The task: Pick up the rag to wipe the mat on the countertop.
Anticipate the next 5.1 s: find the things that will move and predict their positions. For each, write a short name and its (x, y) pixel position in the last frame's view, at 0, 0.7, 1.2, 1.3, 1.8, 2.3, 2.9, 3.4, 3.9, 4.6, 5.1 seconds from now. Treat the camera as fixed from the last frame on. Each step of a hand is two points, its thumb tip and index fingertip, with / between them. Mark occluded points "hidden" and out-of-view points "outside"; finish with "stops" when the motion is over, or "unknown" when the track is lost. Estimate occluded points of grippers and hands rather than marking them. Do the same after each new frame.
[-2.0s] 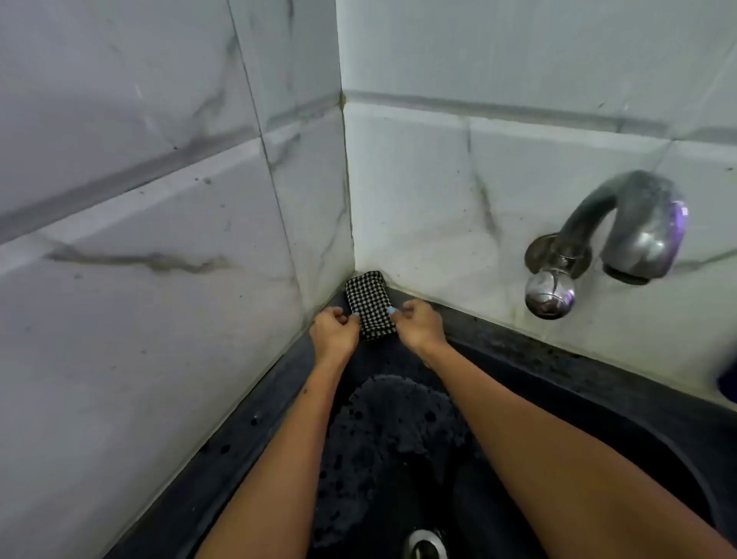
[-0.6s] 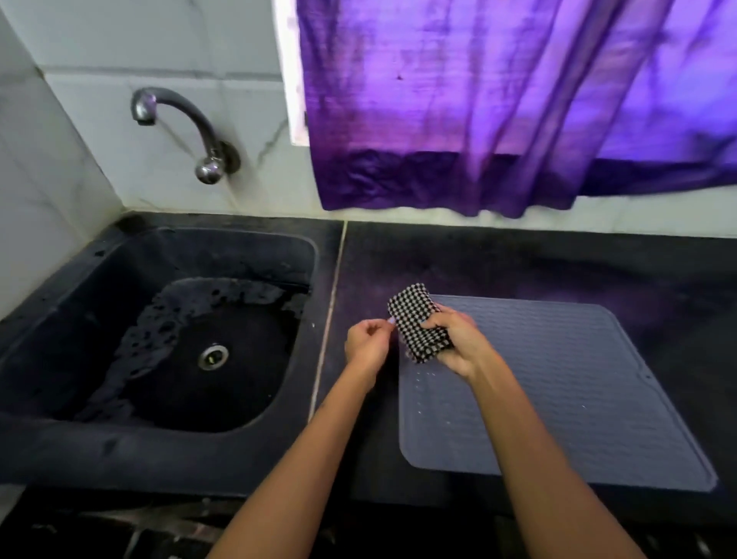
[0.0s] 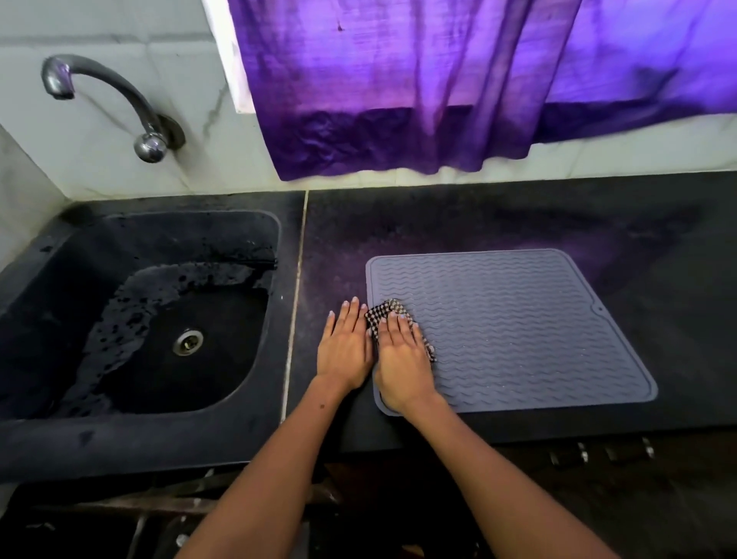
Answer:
black-and-white checkered rag: (397, 325) (393, 303) (389, 267) (391, 282) (415, 240) (424, 259) (421, 261) (441, 268) (468, 253) (476, 259) (521, 240)
left hand: (366, 326)/(360, 299) (370, 326)/(362, 301) (366, 300)/(357, 271) (367, 300)/(357, 275) (371, 299)/(357, 273) (374, 300)/(369, 271) stops
right hand: (382, 367)/(385, 352) (380, 327)/(389, 295) (391, 285)/(394, 261) (378, 304)/(388, 275) (419, 256)/(420, 235) (428, 254)/(421, 244) (425, 269)/(420, 255) (429, 286)/(436, 260) (463, 262)/(468, 247) (464, 273)/(473, 254) (522, 236)/(522, 231)

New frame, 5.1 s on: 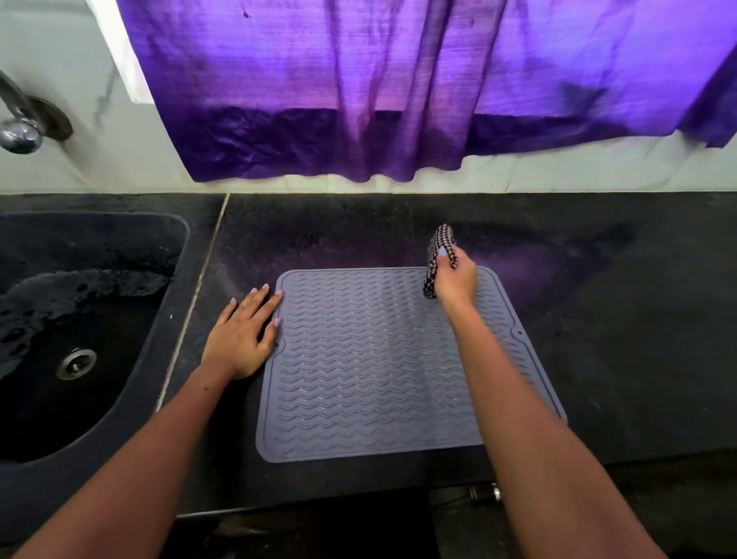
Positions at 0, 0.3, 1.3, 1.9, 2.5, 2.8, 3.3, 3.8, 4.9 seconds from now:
black-and-white checkered rag: (441, 257) (426, 277) (447, 271) (465, 283) (474, 300) (507, 300) (490, 332) (511, 365) (508, 354)
left hand: (276, 320)/(276, 291) (276, 321)/(276, 290) (281, 323)/(277, 290) (281, 323)/(277, 290) (281, 324)/(277, 294) (279, 351)/(269, 315) (275, 354)/(268, 319) (275, 354)/(268, 319) (269, 375)/(262, 339)
right hand: (440, 253)/(444, 247) (402, 293)/(423, 268) (440, 277)/(437, 278) (462, 303)/(463, 277) (468, 329)/(473, 295) (503, 301)/(508, 289) (487, 358)/(487, 324) (484, 383)/(508, 357) (504, 358)/(506, 340)

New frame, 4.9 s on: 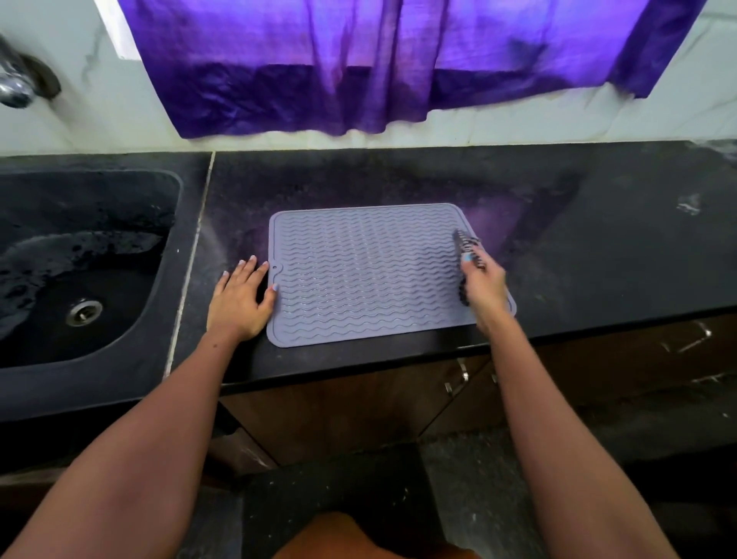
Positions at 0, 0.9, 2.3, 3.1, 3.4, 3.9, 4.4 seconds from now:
black-and-white checkered rag: (468, 256) (371, 281) (294, 290) (285, 277) (307, 257) (287, 259) (292, 255)
left hand: (273, 286)/(263, 264) (274, 289)/(262, 266) (266, 289)/(261, 264) (269, 295)/(259, 265) (266, 289)/(262, 266) (265, 289)/(262, 266) (261, 274)/(252, 250)
right hand: (464, 257)/(466, 247) (343, 304)/(364, 273) (281, 323)/(281, 284) (276, 303)/(274, 273) (309, 243)/(303, 243) (287, 286)/(279, 254) (289, 281)/(287, 247)

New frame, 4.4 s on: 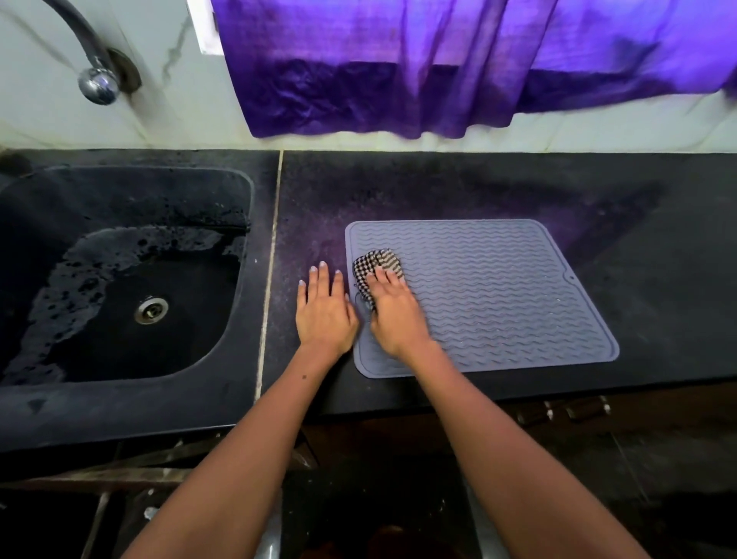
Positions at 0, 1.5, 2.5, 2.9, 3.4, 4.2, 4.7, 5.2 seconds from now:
black-and-white checkered rag: (378, 274) (435, 265) (478, 256) (480, 265) (522, 238) (528, 266) (553, 256) (544, 261)
left hand: (344, 293)/(334, 265) (358, 280)/(338, 257) stops
right hand: (374, 303)/(372, 265) (426, 297)/(424, 256) (481, 251)/(478, 242) (466, 289)/(471, 256) (521, 240)/(523, 228) (524, 279)/(523, 254) (563, 243)/(555, 241) (522, 284)/(528, 251)

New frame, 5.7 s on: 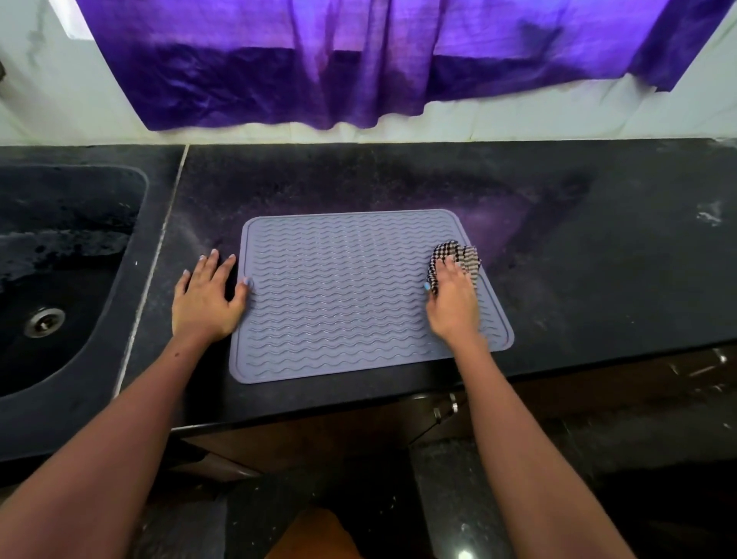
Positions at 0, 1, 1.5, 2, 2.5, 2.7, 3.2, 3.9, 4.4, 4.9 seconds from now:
black-and-white checkered rag: (453, 265) (468, 278) (482, 305) (475, 279) (429, 289) (407, 275) (355, 288) (284, 293) (253, 313) (258, 283)
left hand: (245, 280)/(229, 257) (243, 280)/(226, 258) (242, 282)/(227, 261) (242, 289)/(227, 263) (239, 296)/(227, 270) (235, 298)/(227, 272) (233, 300)/(227, 271) (228, 305)/(227, 276) (214, 306)/(214, 276) (218, 315)/(219, 275)
right hand: (433, 290)/(442, 256) (445, 293)/(453, 271) (450, 318)/(475, 294) (457, 281)/(475, 268) (407, 292)/(414, 281) (384, 281)/(404, 262) (331, 299)/(343, 278) (273, 276)/(275, 270) (232, 347)/(234, 307) (236, 313)/(249, 275)

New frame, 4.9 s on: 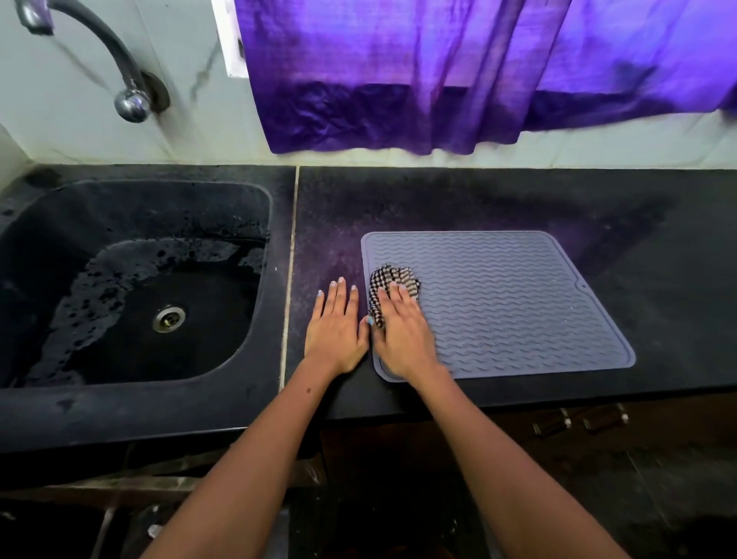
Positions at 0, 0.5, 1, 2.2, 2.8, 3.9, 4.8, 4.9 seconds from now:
black-and-white checkered rag: (393, 290) (410, 246) (414, 251) (409, 242) (453, 251) (514, 248) (588, 263) (571, 279)
left hand: (367, 317)/(352, 282) (364, 285)/(355, 259) (365, 281)/(357, 257) (372, 281)/(358, 257) stops
right hand: (375, 317)/(382, 284) (399, 266)/(402, 241) (415, 240)/(409, 244) (398, 259)/(399, 238) (441, 275)/(443, 244) (520, 235)/(508, 241) (568, 269)/(575, 252) (543, 294)/(556, 268)

